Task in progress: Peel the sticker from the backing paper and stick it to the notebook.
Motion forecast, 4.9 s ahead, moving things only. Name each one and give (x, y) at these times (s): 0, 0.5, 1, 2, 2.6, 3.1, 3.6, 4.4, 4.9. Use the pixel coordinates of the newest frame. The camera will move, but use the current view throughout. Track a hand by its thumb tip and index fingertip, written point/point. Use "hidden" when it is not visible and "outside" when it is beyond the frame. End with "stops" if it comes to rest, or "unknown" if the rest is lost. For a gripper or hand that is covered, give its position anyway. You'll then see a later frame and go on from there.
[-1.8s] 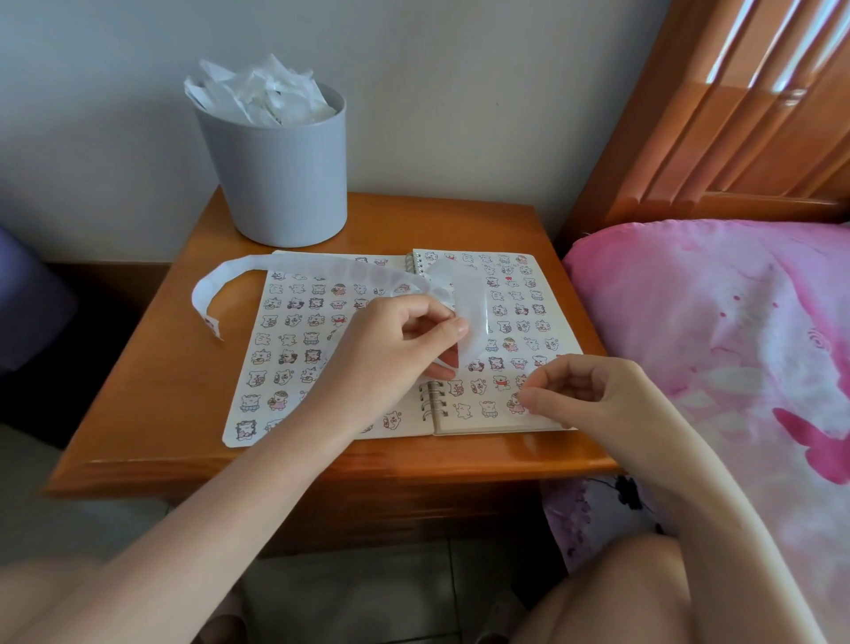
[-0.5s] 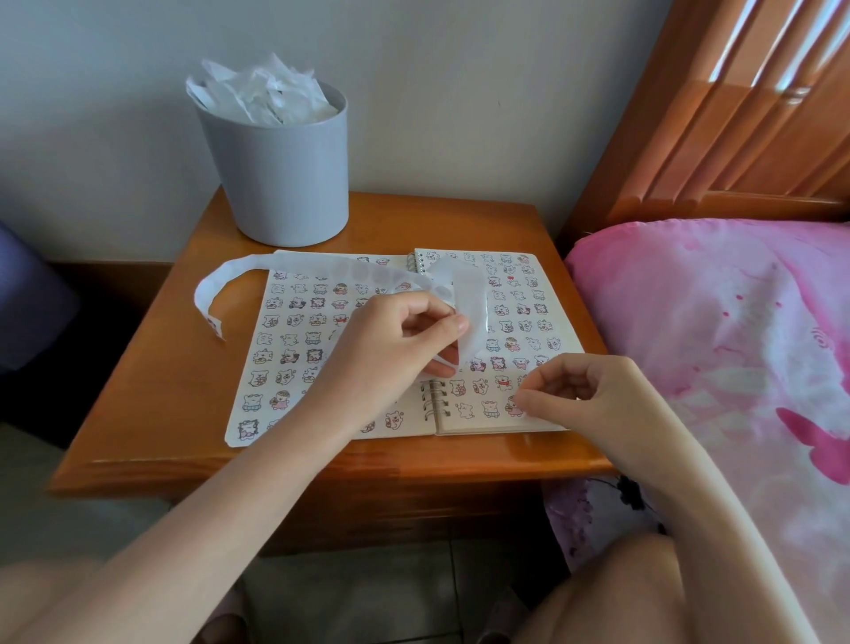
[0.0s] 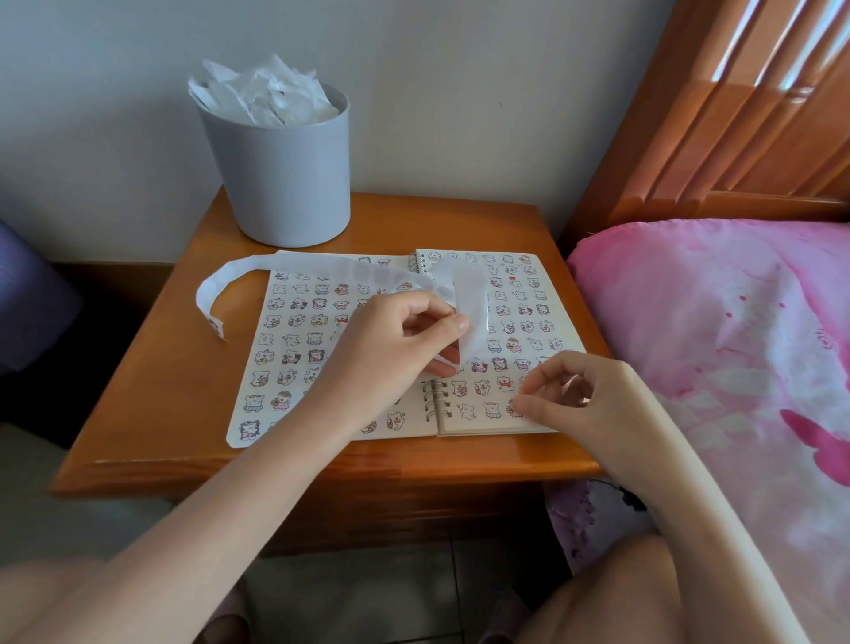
white sticker backing strip: (446, 279) (446, 279) (456, 282) (466, 288) (466, 292) (466, 298) stops
small cartoon sticker: hidden hidden hidden (484, 337) (485, 341) (484, 347) (483, 347) (479, 353) (509, 358)
left hand: (464, 319)/(467, 328) (465, 318)/(467, 327) (478, 319)/(486, 325) (484, 333)/(486, 328) (486, 333)/(488, 328) (483, 329)/(484, 324) (476, 325)/(486, 335) (480, 327)/(488, 335) (470, 318)/(475, 328)
right hand: (507, 399)/(523, 389) (513, 390)/(525, 387) (497, 339)/(502, 323) (494, 332)/(492, 316) (493, 335)/(494, 326) (490, 340)/(491, 322) (489, 342)/(487, 330) (482, 349)/(488, 347) (512, 353)/(517, 355)

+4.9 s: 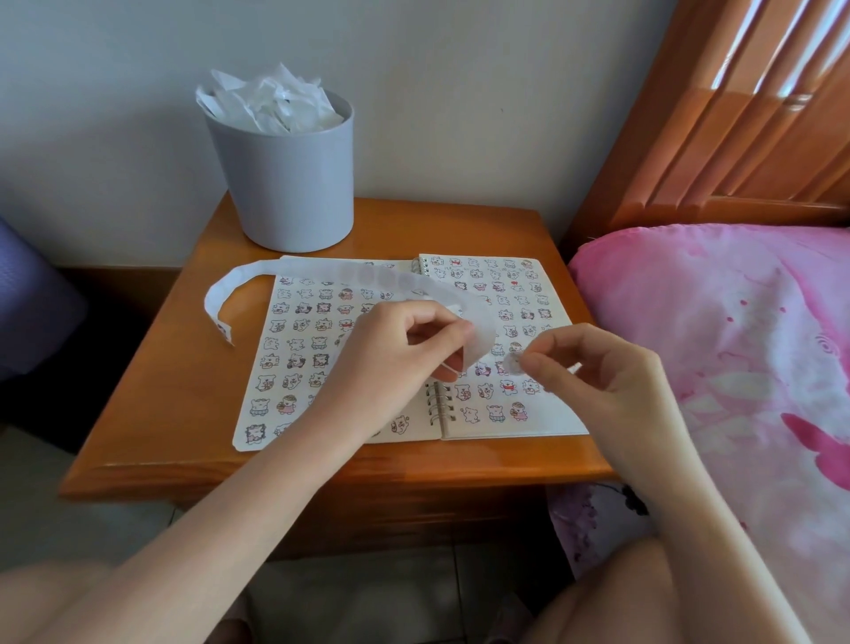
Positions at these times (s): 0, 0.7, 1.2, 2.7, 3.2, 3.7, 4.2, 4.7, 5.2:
small cartoon sticker: (513, 363) (544, 407) stops
small cartoon sticker: hidden hidden hidden hidden (491, 340) (489, 345) (489, 349) (507, 352) (565, 404)
left hand: (473, 323)/(478, 333) (469, 324)/(474, 332) (467, 326)/(475, 335) (469, 304)/(484, 317) (487, 331)/(489, 331) (488, 336)/(497, 332) (494, 331)/(496, 336) (474, 324)/(479, 331) (470, 326)/(476, 338)
right hand: (515, 357)/(520, 359) (537, 394)/(542, 398) (538, 397)/(544, 399) (484, 346)/(492, 324) (497, 332)/(497, 320) (493, 341)/(498, 330) (491, 340)/(496, 333) (511, 349)/(515, 350) (560, 388)/(562, 391)

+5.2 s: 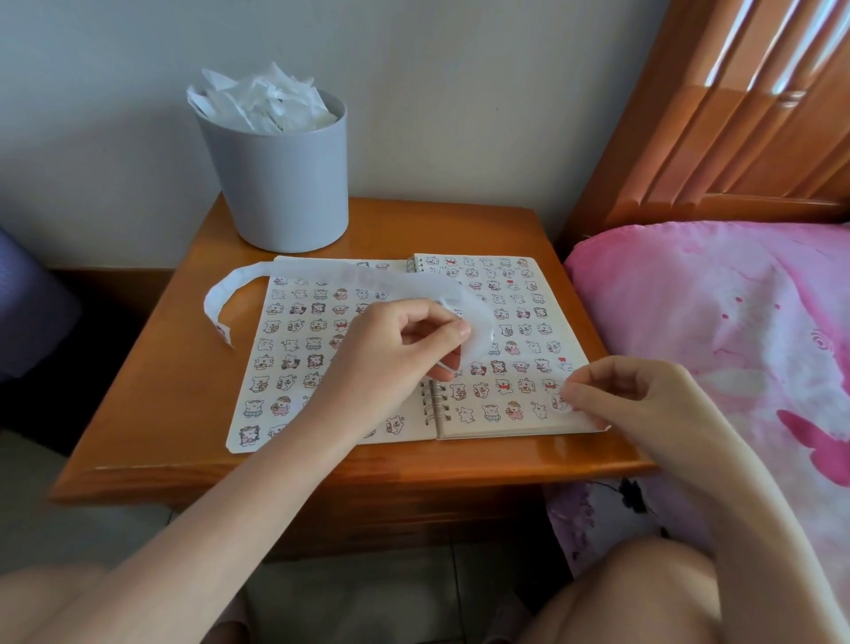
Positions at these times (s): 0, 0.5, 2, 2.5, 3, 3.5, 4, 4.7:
left hand: (465, 326)/(471, 337) (466, 326)/(473, 334) (464, 323)/(472, 332) (467, 314)/(479, 321) (467, 309)/(477, 315) (477, 325)/(487, 329) (478, 323)/(488, 327) (484, 328)/(492, 333)
right hand: (556, 386)/(558, 390) (559, 393)/(562, 396) (557, 399)/(567, 390) (489, 339)/(492, 311) (485, 339)/(496, 326) (494, 338)/(496, 324) (492, 343)/(495, 327) (494, 344)/(490, 332)

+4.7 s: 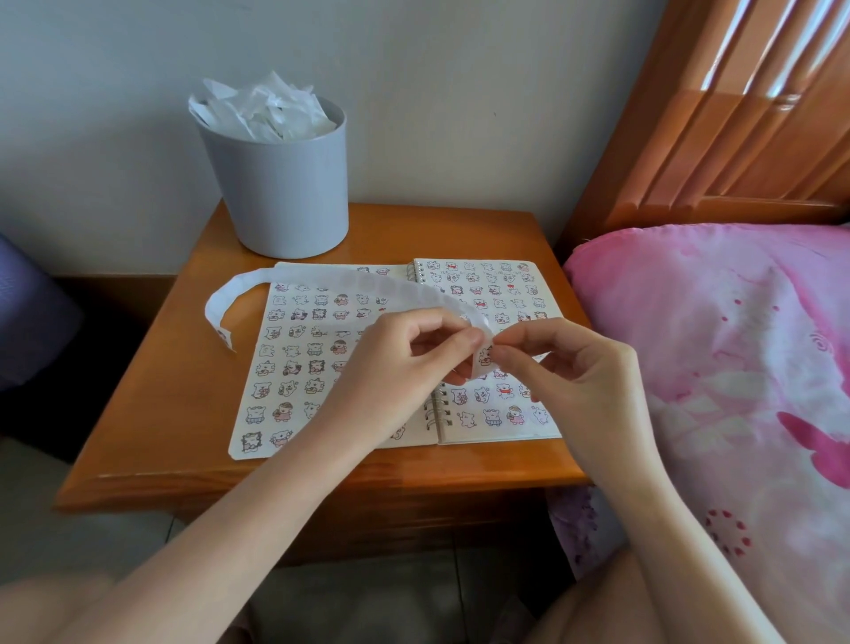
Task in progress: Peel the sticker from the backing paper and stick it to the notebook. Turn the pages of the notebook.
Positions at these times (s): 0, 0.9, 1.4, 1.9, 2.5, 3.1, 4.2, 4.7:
white sticker backing strip: (462, 307) (462, 311) (461, 311) (461, 310) (459, 309) (445, 302) (400, 300) (387, 309)
small cartoon sticker: (485, 356) (581, 398) (587, 412) (584, 412) (583, 415) (583, 413) (583, 413) hidden
left hand: (484, 333)/(493, 338) (470, 336)/(478, 347) (470, 336)/(478, 348) (469, 337)/(478, 346) (466, 336)/(478, 345) (441, 314)/(454, 324) (401, 335)/(406, 342) (378, 337)/(386, 345)
right hand: (494, 349)/(491, 337) (581, 384)/(582, 392) (580, 396)/(584, 403) (575, 399)/(580, 402) (568, 415)/(584, 403) (589, 356)/(580, 347) (519, 387)/(584, 338) (509, 382)/(561, 321)

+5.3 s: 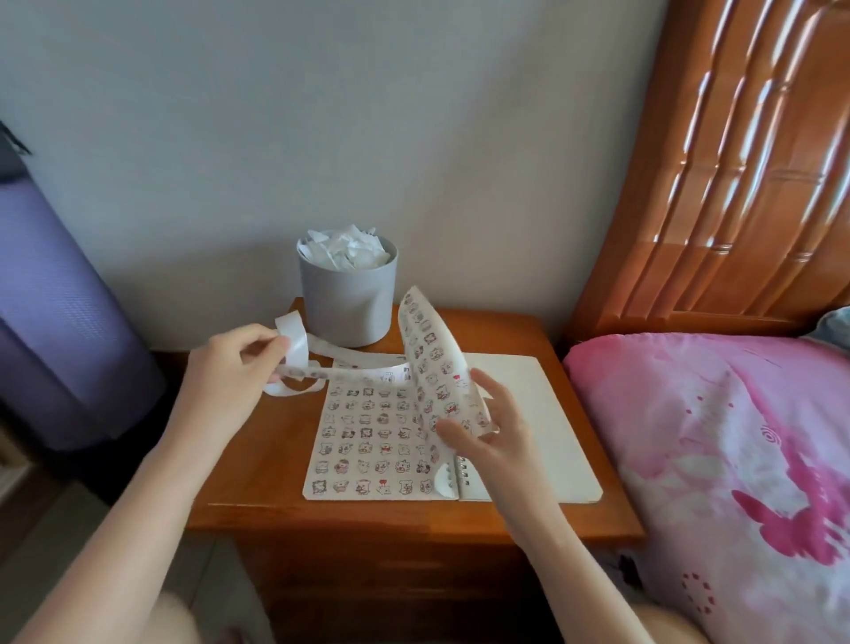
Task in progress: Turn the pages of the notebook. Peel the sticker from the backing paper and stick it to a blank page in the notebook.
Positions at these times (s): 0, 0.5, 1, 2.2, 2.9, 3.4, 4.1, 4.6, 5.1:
white sticker backing strip: (295, 351) (245, 350) (281, 350) (324, 355) (322, 346) (324, 344) (329, 346) (328, 339) (329, 338)
spiral notebook: (445, 422) (446, 421) (449, 423) (479, 421) stops
small cartoon sticker: hidden hidden hidden (323, 368) (333, 355) (333, 350) (340, 351) stops
left hand: (284, 336)/(288, 340) (224, 327)/(234, 334) (265, 325)/(272, 325) (305, 313)/(315, 315) (329, 334)/(331, 332) (328, 329)/(330, 327) (333, 330)/(335, 330) (333, 331)/(337, 333) (332, 330)/(338, 337)
right hand: (437, 422)/(464, 367) (369, 434)/(377, 422) (361, 420)/(371, 392) (328, 351)/(329, 357) (336, 347)/(335, 340) (338, 346)/(334, 338) (345, 350)/(341, 344) stops

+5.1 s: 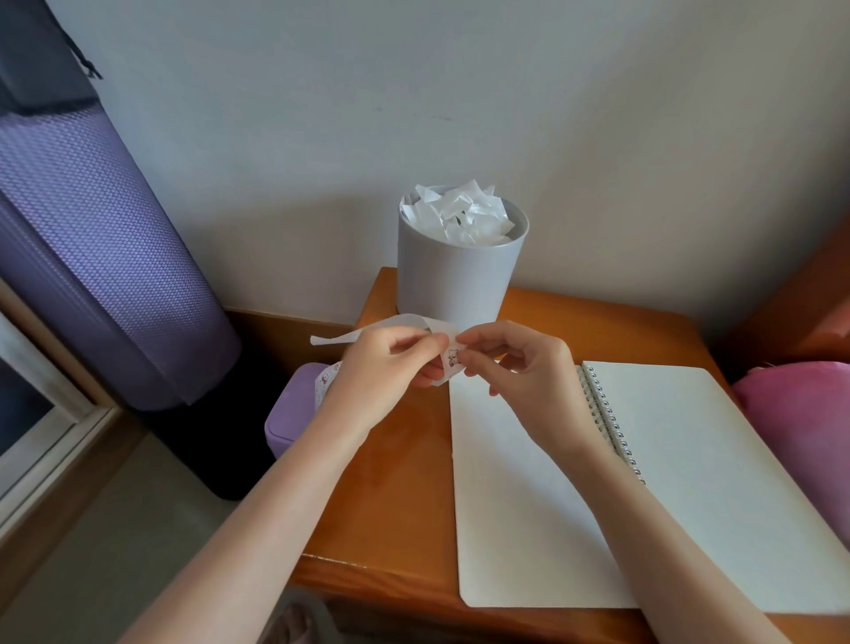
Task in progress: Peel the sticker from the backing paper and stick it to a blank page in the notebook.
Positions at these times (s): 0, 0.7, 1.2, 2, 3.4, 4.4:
left hand: (443, 327)/(447, 335) (446, 329)/(449, 330) (448, 330)/(451, 329) (438, 330)/(442, 329) (422, 321)/(425, 320) (427, 313)/(433, 310)
right hand: (461, 355)/(457, 343) (462, 357)/(457, 349) (462, 359)/(459, 350) (456, 356)/(457, 355) (466, 358)/(461, 362) (456, 354)/(456, 344)

